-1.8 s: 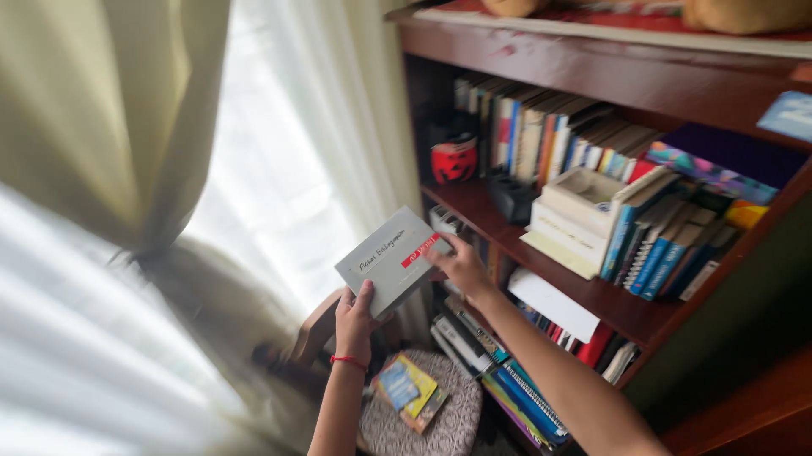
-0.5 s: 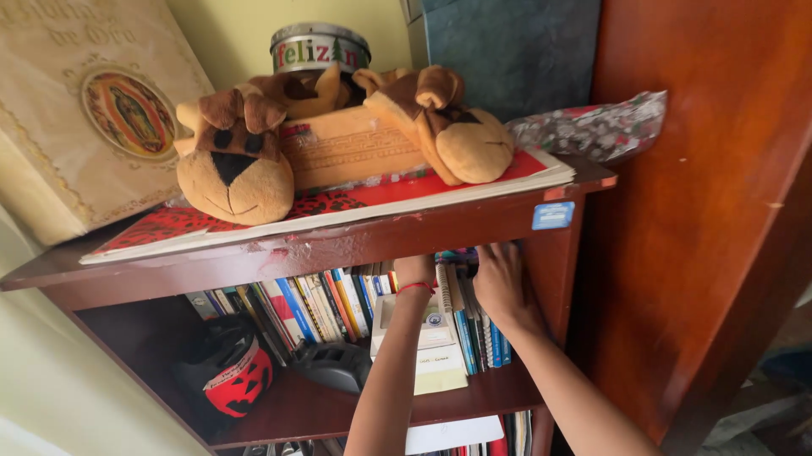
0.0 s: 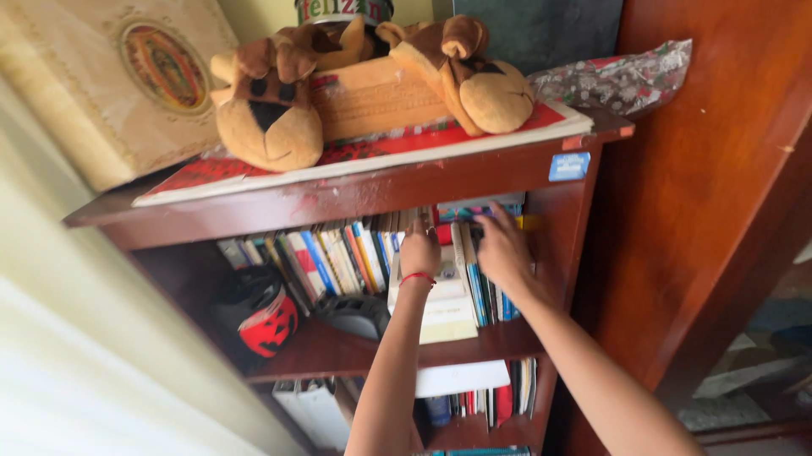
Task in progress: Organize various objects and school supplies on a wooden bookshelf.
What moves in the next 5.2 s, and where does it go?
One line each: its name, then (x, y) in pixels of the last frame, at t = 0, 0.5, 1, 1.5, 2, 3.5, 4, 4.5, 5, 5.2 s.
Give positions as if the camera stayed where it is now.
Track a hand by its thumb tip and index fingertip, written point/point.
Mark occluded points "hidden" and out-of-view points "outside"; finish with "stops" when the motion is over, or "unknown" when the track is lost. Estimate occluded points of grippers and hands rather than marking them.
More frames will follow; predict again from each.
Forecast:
left hand: (431, 228)/(423, 211) (375, 311)/(375, 308) (267, 416)/(273, 409) outside unknown
right hand: (488, 241)/(479, 218) (409, 322)/(391, 312) (317, 405)/(294, 408) outside unknown

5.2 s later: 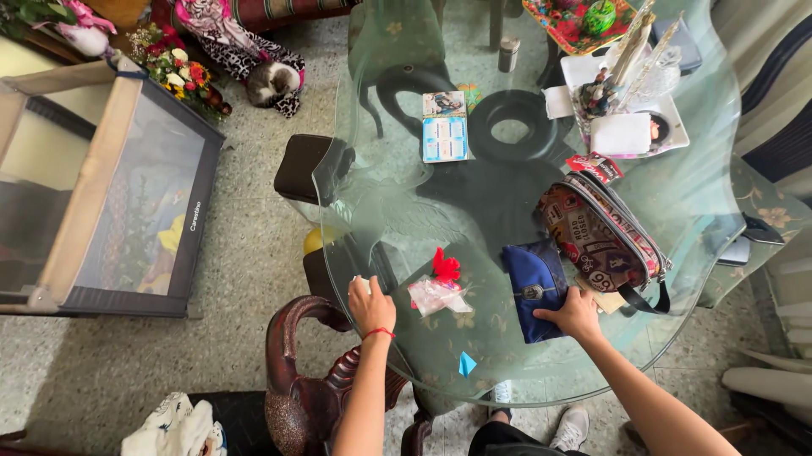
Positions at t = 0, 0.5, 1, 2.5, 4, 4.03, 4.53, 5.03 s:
patterned zipper pouch: (601, 234) (601, 234) (579, 290) (602, 293) hidden hidden hidden hidden
blue pencil case: (538, 290) (545, 308) (519, 314) (534, 291) outside outside outside outside
small white and green box: (363, 285) (375, 314) (375, 314) (375, 314) hidden hidden hidden hidden
left hand: (381, 294)/(372, 277) (548, 371)/(545, 318) (492, 318)/(485, 307) (527, 291)/(503, 299) outside outside outside outside
right hand: (536, 314)/(571, 293) (540, 296)/(548, 312) (605, 305)/(632, 284) (621, 297)/(640, 305) unknown

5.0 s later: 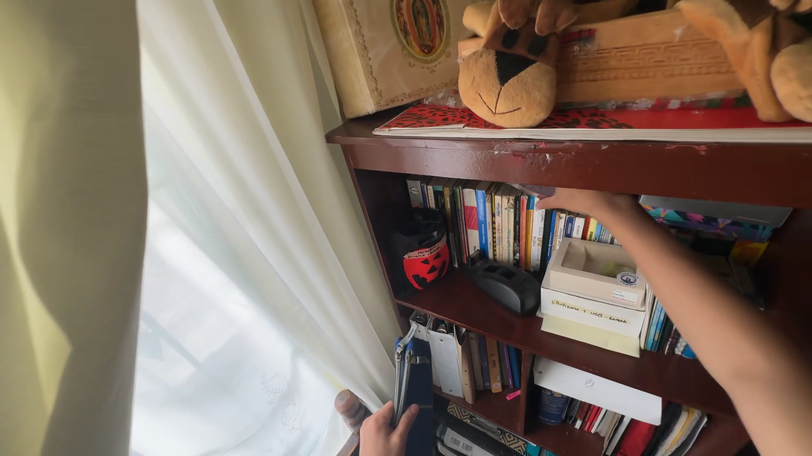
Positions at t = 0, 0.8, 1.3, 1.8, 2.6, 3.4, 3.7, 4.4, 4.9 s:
patterned zipper pouch: (539, 191) (552, 202) stops
blue pencil case: (415, 393) (454, 355) (551, 332) (479, 280) hidden hidden (705, 210) stops
left hand: (414, 409)/(404, 414) (451, 372)/(427, 371) (507, 342)/(481, 306) (413, 274)/(414, 278) (566, 244)/(571, 216) (503, 269)/(506, 253) (506, 300)/(511, 272) outside unknown
right hand: (530, 205)/(541, 167) (531, 333)/(512, 260) (624, 333)/(632, 315) (519, 303)/(526, 283) (728, 203)/(743, 196) (674, 290)/(679, 246) (691, 352)/(682, 300) outside unknown

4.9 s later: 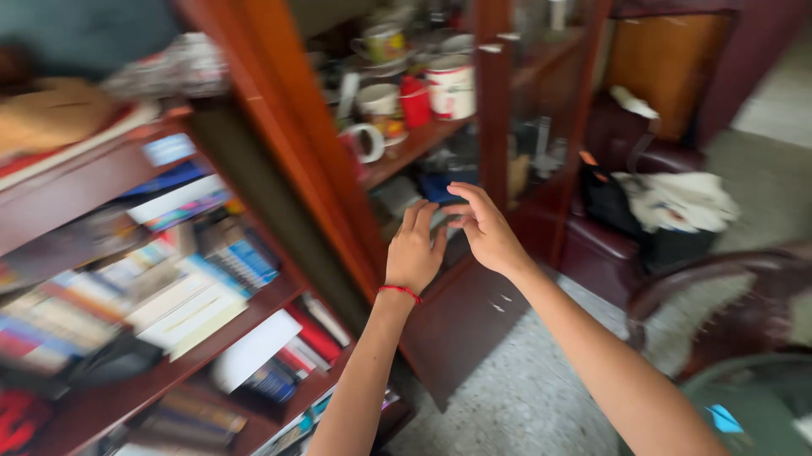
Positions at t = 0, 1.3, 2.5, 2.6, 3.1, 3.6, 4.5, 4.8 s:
small tan book: hidden outside outside outside outside outside (148, 335) (208, 273)
left hand: (443, 231)/(434, 205) outside outside outside outside outside (173, 359)/(165, 360) (215, 308)/(201, 304)
right hand: (468, 221)/(448, 190) outside outside outside outside outside (152, 358)/(153, 320) (207, 285)/(232, 290)

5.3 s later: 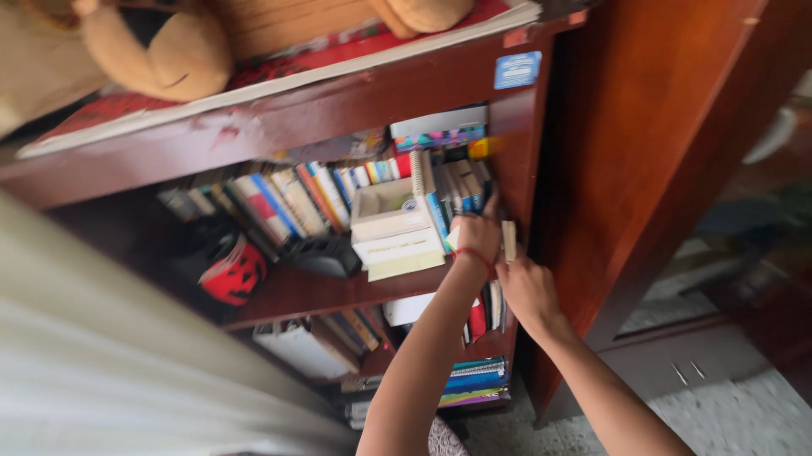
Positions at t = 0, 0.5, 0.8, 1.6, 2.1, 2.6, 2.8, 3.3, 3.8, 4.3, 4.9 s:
small white and green box: (454, 237) (442, 242) (432, 248) (396, 270) (422, 264) (343, 280) (314, 286) (251, 299) (259, 291) (256, 300) (273, 278)
small tan book: (509, 241) (492, 219) (487, 194) stops
black tape dispenser: (322, 256) (322, 256) (322, 256) (322, 256) (322, 256) (301, 266) (307, 261) (320, 244) (317, 245) (314, 251) (311, 245)
left hand: (492, 230)/(492, 203) (471, 231)/(464, 208) (468, 284)/(462, 249) (404, 252)/(386, 201) (428, 246)/(410, 198) (289, 296)/(263, 281) (280, 316)/(246, 286) (270, 308)/(227, 280) (260, 311)/(239, 273) (276, 310)/(223, 296) (298, 283)/(231, 283)
right hand: (502, 258)/(511, 259) (487, 229)/(494, 238) (477, 213)/(494, 203) (478, 222)/(485, 185) (437, 265)/(439, 255) (298, 295)/(287, 284) (298, 277)/(278, 263) (314, 255)/(294, 246) (313, 257)/(296, 248) (315, 269)/(295, 254) (324, 254)/(305, 242)

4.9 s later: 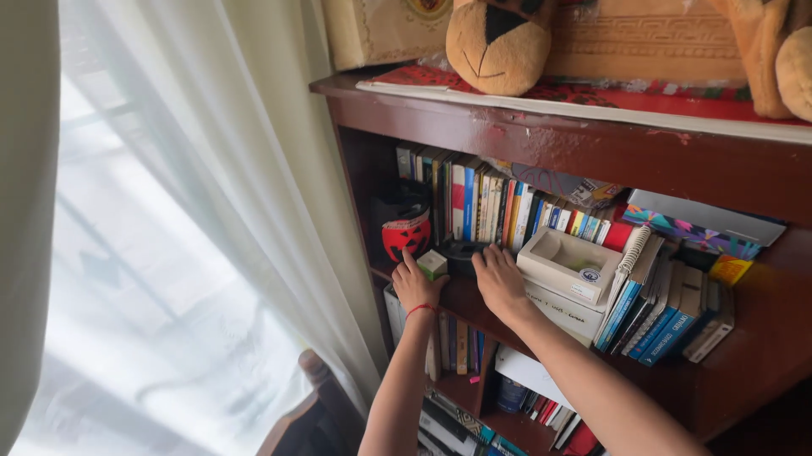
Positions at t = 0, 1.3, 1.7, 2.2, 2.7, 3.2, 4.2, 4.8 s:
left hand: (447, 281)/(403, 247) outside outside unknown
right hand: (485, 274)/(476, 254) outside outside unknown

